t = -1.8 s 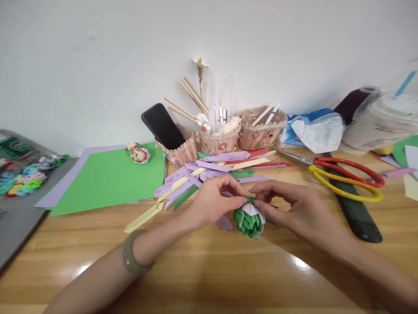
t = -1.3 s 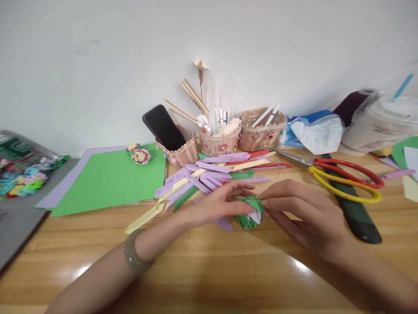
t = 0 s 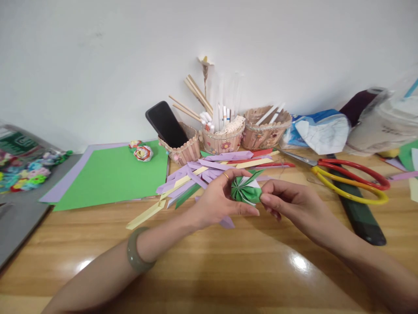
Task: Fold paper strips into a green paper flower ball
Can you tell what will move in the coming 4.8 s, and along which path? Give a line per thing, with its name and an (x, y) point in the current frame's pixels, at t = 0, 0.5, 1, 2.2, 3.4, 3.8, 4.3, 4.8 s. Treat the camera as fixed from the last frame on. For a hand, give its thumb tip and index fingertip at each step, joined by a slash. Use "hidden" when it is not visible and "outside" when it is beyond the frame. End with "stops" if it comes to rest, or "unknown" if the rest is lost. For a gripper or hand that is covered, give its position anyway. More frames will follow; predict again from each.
green and white paper flower ball: (246, 190) (246, 190) (256, 202) (259, 216) (250, 214) (250, 215) (252, 199) (245, 191)
left hand: (264, 217)/(250, 178) (260, 213)/(250, 175) (253, 191)/(269, 182) (258, 197)/(250, 198) (252, 199)/(245, 196) (245, 199)/(245, 201) (263, 223)/(265, 181) (262, 210)/(247, 186)
right hand: (258, 196)/(267, 211) (257, 194)/(267, 208) (270, 186)/(262, 180) (256, 194)/(258, 197) (260, 200)/(256, 206) (255, 198)/(256, 204) (271, 201)/(263, 205) (255, 193)/(261, 208)

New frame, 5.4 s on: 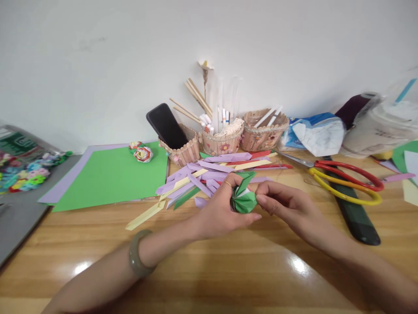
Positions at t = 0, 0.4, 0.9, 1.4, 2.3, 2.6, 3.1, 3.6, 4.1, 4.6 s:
green and white paper flower ball: (243, 195) (243, 196) (262, 207) (255, 208) (255, 217) (252, 218) (251, 216) (243, 189) (243, 192) (242, 195)
left hand: (263, 218)/(246, 191) (264, 219)/(245, 187) (264, 212)/(259, 187) (253, 189)/(257, 188) (255, 196)/(244, 193) (256, 199)/(244, 194) (246, 194)/(246, 193) (252, 202)/(246, 180) (251, 206)/(242, 183) (258, 209)/(245, 186)
right hand: (255, 196)/(262, 210) (253, 199)/(259, 212) (264, 188)/(260, 192) (257, 191)/(253, 191) (255, 198)/(258, 199) (253, 199)/(258, 203) (260, 198)/(260, 205) (266, 187)/(259, 188) (256, 195)/(261, 207) (252, 198)/(258, 209)

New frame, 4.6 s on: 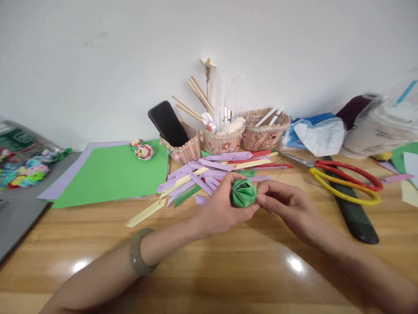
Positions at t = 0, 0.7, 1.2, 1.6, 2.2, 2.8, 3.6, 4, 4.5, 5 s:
green and white paper flower ball: (243, 193) (254, 193) (254, 192) (248, 192) (257, 209) (269, 212) (270, 209) (261, 197) (256, 193) (259, 184)
left hand: (260, 207)/(246, 184) (249, 182)/(272, 191) (274, 222)/(258, 166) (265, 204)/(259, 180) (276, 221)/(263, 200) (253, 192)/(261, 194) (269, 220)/(265, 196) (253, 195)/(260, 181) (258, 197)/(258, 178) (252, 204)/(251, 173)
right hand: (253, 196)/(259, 207) (250, 215)/(251, 170) (251, 202)/(245, 178) (238, 211)/(249, 164) (241, 237)/(241, 205) (248, 216)/(259, 213) (272, 215)/(260, 210) (262, 213)/(256, 178) (259, 206)/(255, 180) (254, 193)/(259, 173)

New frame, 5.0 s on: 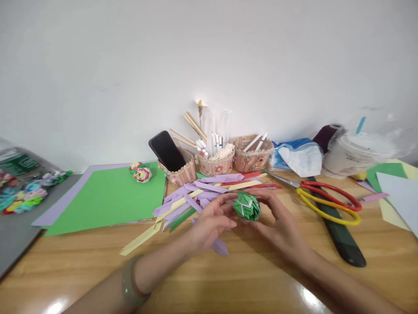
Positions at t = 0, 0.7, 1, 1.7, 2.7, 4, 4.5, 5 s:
green and white paper flower ball: (247, 207) (241, 209) (244, 212) (243, 215) (234, 205) (236, 202) (234, 204) (233, 205)
left hand: (241, 227)/(240, 196) (226, 193)/(241, 207) (243, 219)/(242, 202) (248, 231)/(248, 207) (235, 211)/(230, 194) (239, 216)/(244, 208) (237, 217)/(247, 209) (236, 217)/(249, 210)
right hand: (244, 216)/(247, 196) (239, 222)/(242, 201) (241, 221)/(241, 198) (245, 220)/(242, 203) (250, 217)/(250, 225) (243, 216)/(247, 218) (242, 215)/(243, 221) (241, 212)/(241, 223)

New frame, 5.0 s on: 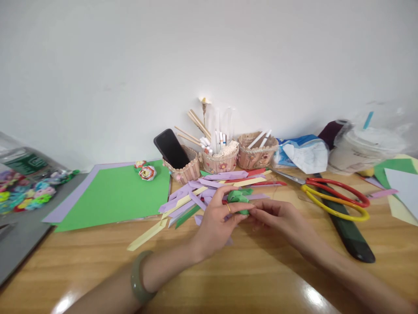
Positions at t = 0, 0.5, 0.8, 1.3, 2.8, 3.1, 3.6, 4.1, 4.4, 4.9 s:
right hand: (247, 209)/(247, 220) (245, 213)/(244, 214) (246, 210)/(246, 216) (246, 210)/(247, 218) (249, 208)/(249, 214) (247, 210)/(247, 213) (257, 207)/(254, 213) (257, 206)/(252, 210) (255, 207)/(254, 212) (254, 211)/(253, 215)

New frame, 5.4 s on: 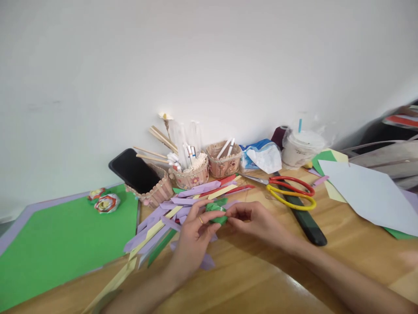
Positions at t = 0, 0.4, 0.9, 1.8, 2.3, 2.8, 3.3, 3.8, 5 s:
left hand: (216, 222)/(224, 215) (217, 223)/(226, 216) (219, 223)/(226, 216) (218, 225)/(225, 218) (217, 223)/(224, 216) (219, 224)/(224, 216) (221, 228)/(228, 223) (219, 223)/(224, 216) (220, 228)/(224, 220)
right hand: (228, 220)/(225, 226) (227, 220)/(224, 224) (222, 222)/(225, 225) (225, 217)/(228, 226) (223, 217)/(223, 224) (224, 221)/(225, 228) (223, 226)/(231, 232) (225, 218)/(225, 226) (224, 221)/(227, 227)

